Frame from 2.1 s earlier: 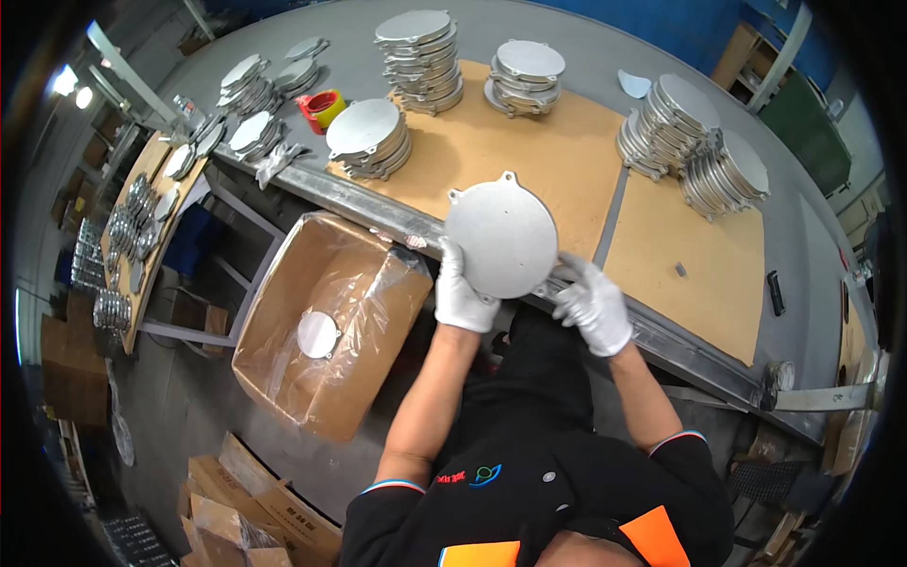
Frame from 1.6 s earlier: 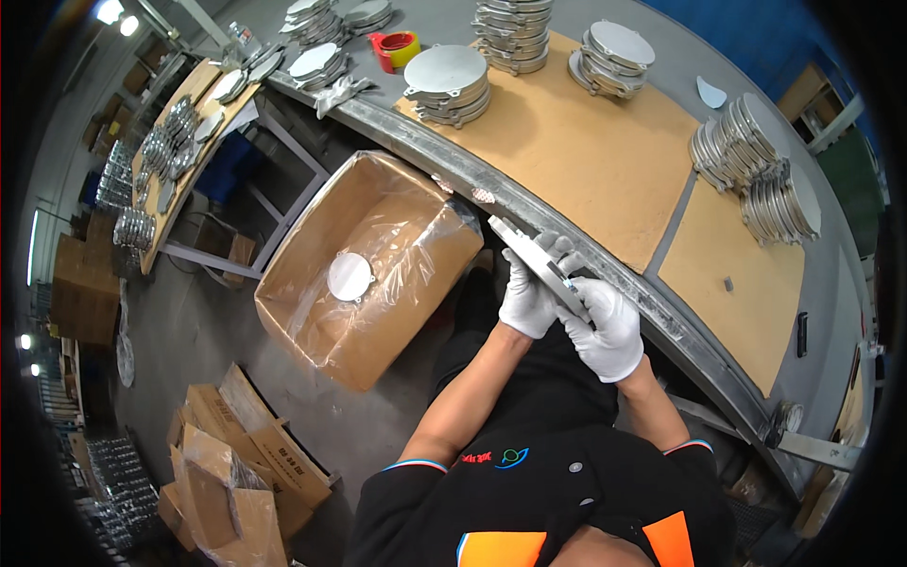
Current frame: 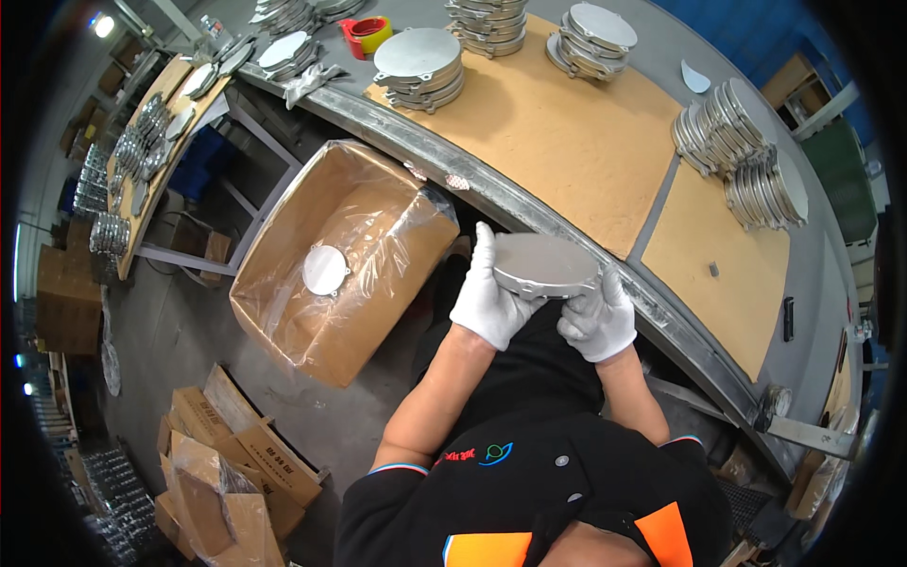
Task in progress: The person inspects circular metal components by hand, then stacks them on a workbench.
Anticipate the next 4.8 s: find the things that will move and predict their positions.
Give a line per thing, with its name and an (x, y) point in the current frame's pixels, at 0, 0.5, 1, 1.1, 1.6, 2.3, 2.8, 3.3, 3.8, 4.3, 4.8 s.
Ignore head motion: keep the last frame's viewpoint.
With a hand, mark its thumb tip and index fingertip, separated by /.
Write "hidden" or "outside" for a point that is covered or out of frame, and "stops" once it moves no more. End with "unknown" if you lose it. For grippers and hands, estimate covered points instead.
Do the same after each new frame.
round silver metal cover: (546, 265) (548, 269) (544, 268) (550, 266) (550, 278) (568, 243) (434, 59) (405, 55) (408, 43) (435, 32) (435, 32)
left hand: (482, 224)/(528, 231) (472, 239)/(533, 244) (461, 235)/(526, 233) (469, 231)/(518, 232) (474, 224)/(526, 204) (504, 235)/(530, 213) (396, 64)/(397, 51) (382, 53)/(363, 52) (411, 99)/(409, 40) (613, 90)/(604, 53) (698, 59)/(681, 75)
right hand: (617, 267)/(579, 269) (634, 273)/(581, 282) (595, 279)/(572, 273) (584, 284)/(578, 266) (596, 282)/(624, 239) (593, 273)/(598, 246) (646, 251)/(646, 231) (650, 263)/(656, 248) (640, 262)/(647, 243) (635, 272)/(643, 258) (720, 225)/(709, 210)

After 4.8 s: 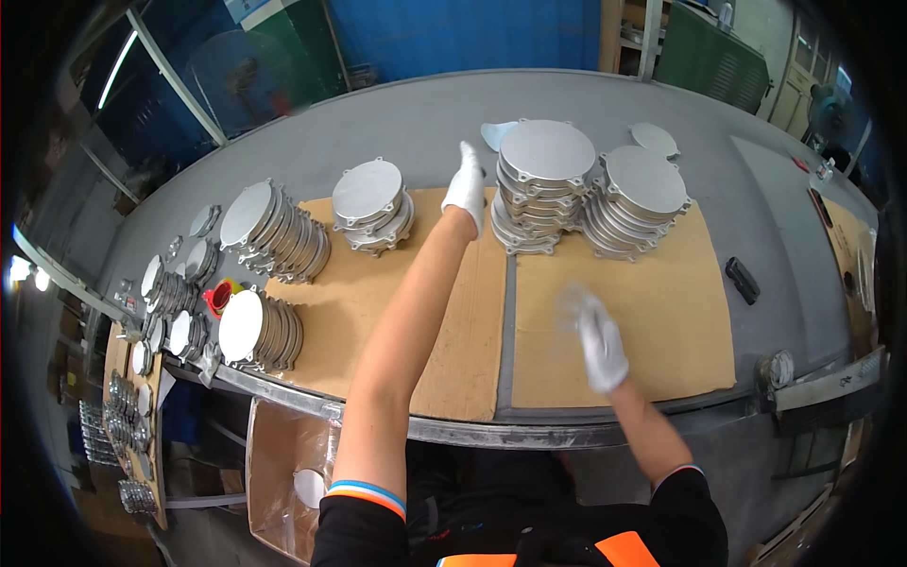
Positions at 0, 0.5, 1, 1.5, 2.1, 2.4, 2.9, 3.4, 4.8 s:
round silver metal cover: (547, 150) (547, 150) (549, 180) (540, 178) (540, 178) (540, 178) (546, 175) (483, 279) (405, 450)
stack of silver metal covers: (539, 191) (538, 195) (542, 222) (534, 219) stops
left hand: (467, 142)/(475, 161) (475, 171)/(499, 181) (488, 214)/(488, 219) (469, 213)/(456, 204) (434, 243)/(431, 235) (439, 230)/(434, 224) (488, 162)/(484, 165) (387, 279)/(448, 233) (347, 456)/(389, 416)
right hand: (581, 311)/(570, 291) (580, 225)/(565, 237) (584, 243)/(568, 263) (630, 272)/(635, 273) (727, 301)/(732, 308) (724, 317)/(730, 323) (598, 190)/(600, 188) (561, 313)/(550, 279) (450, 447)/(454, 436)

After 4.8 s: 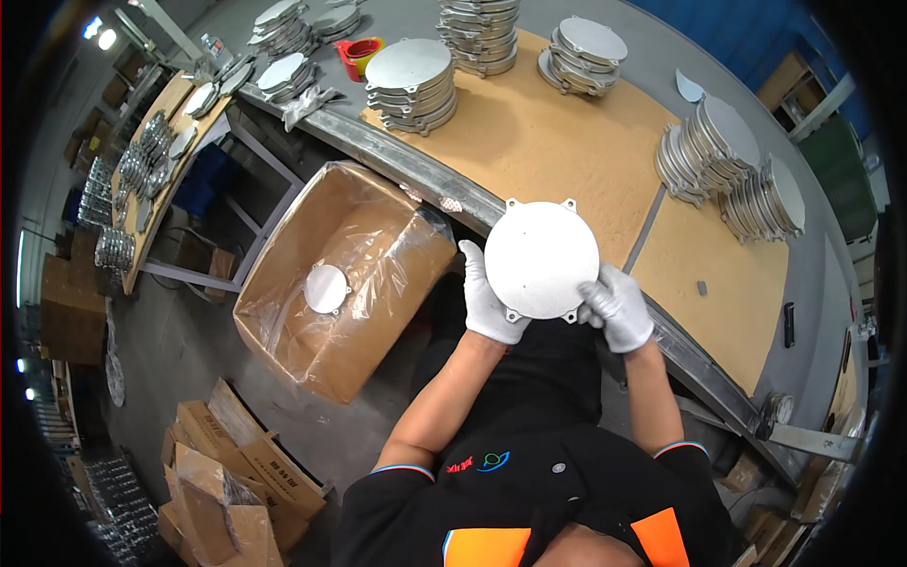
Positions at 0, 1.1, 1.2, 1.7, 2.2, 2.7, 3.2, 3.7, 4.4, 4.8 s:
round silver metal cover: (541, 259) (543, 277) (555, 278) (576, 285) (554, 274) (533, 264) (532, 259) (546, 252) (546, 274) (552, 275)
left hand: (461, 242)/(528, 222) (459, 262)/(510, 242) (482, 266)/(515, 242) (508, 258)/(567, 263) (528, 251)/(540, 227) (483, 257)/(524, 253) (449, 239)/(512, 223) (461, 222)/(504, 213) (468, 227)/(523, 212) (470, 225)/(529, 209)
right hand: (583, 278)/(574, 276) (566, 303)/(574, 278) (566, 304)/(573, 281) (595, 300)/(566, 282) (603, 282)/(568, 275) (649, 261)/(567, 250) (617, 262)/(572, 264) (580, 276)/(584, 254) (592, 277)/(619, 233) (595, 277)/(622, 236)

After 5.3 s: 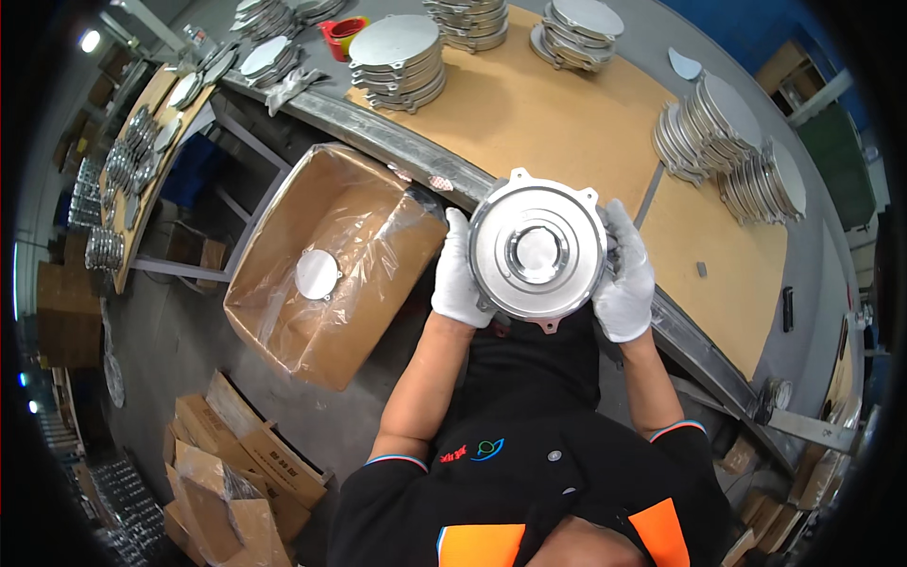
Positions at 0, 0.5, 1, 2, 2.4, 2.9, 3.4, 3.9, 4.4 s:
round silver metal cover: (537, 251) (535, 252) (536, 248) (577, 210) (556, 118) outside outside stops
round silver metal cover: (733, 111) (733, 111) (733, 111) (733, 111) (733, 111) (733, 111) (733, 111) (731, 120) (623, 191)
left hand: (453, 207)/(509, 191) (455, 208)/(510, 194) (452, 205)/(510, 192) (516, 198)/(538, 177) (521, 108)/(507, 89) outside outside (697, 84)/(694, 78) (564, 150)/(600, 154)
right hand: (591, 253)/(611, 207) (593, 254)/(612, 203) (595, 254)/(616, 198) (625, 225)/(611, 208) (652, 211)/(646, 196) (675, 239)/(670, 229) (754, 174)/(754, 173) (741, 157)/(742, 154) (663, 244)/(660, 226)

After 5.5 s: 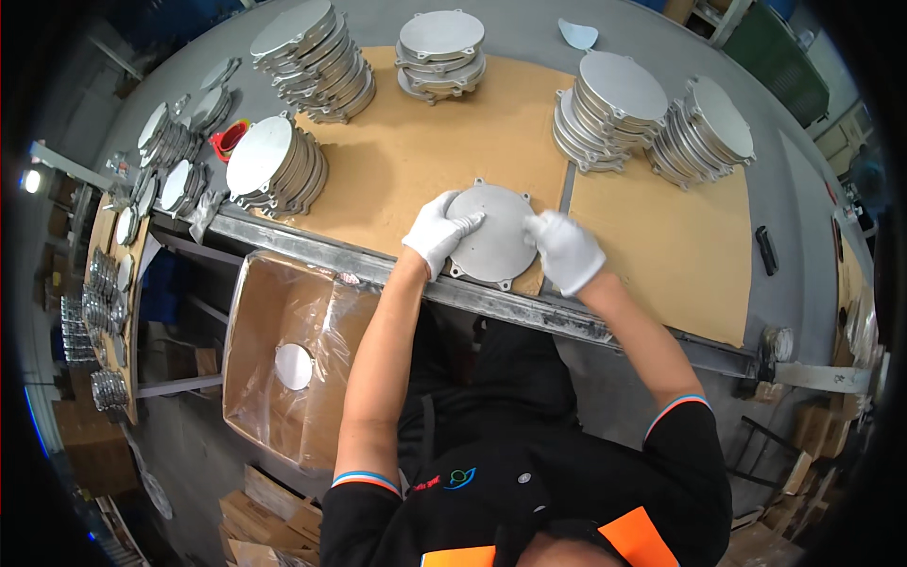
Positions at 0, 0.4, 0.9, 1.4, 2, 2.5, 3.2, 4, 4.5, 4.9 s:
small gray sandpaper piece: (527, 228) (528, 214) (528, 254) (528, 219) (533, 257) (531, 217) (539, 221) (532, 242) (535, 218) (549, 214)
right hand: (539, 240)/(532, 237) (536, 227)/(535, 227) (536, 245)/(536, 244) (529, 226)/(531, 224) (540, 247)/(541, 246) (536, 219)/(536, 219) (547, 230)/(545, 228) (540, 235)/(539, 235) (541, 223)/(543, 225) (555, 217)/(555, 211)

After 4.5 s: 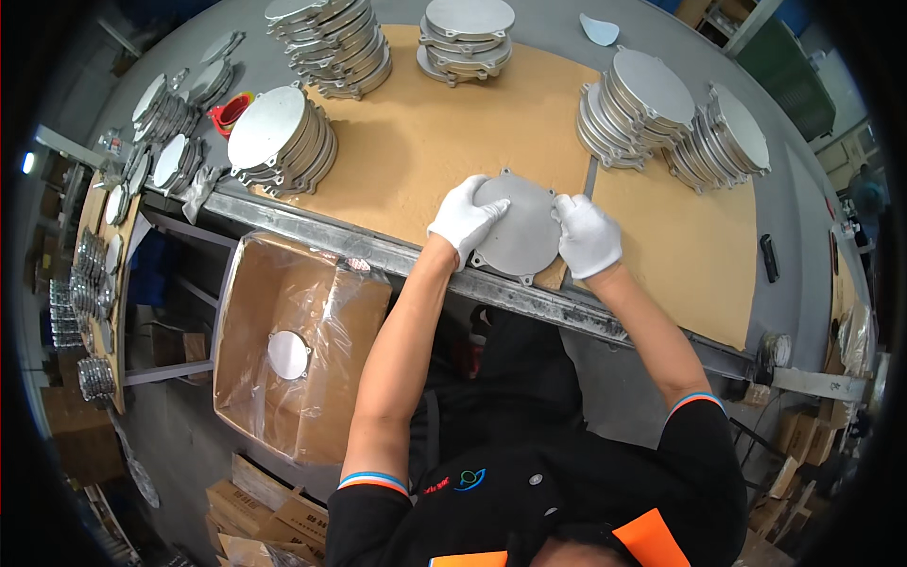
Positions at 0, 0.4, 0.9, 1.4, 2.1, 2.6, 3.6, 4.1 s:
round silver metal cover: (514, 225) (512, 225) (700, 381) (628, 249) (599, 266) (576, 279) (567, 261) (571, 260)
small gray sandpaper piece: (556, 213) (568, 209) hidden hidden (673, 243) hidden hidden hidden
left hand: (508, 203)/(493, 184) (505, 203)/(489, 185) (688, 412)/(698, 401) (595, 212)/(613, 201) unknown
right hand: (560, 218)/(562, 220) (574, 213)/(574, 207) (790, 276)/(794, 269) (747, 291)/(733, 280) (695, 243)/(673, 236) (632, 311)/(619, 308) (588, 232)/(591, 235) (587, 232)/(588, 227)

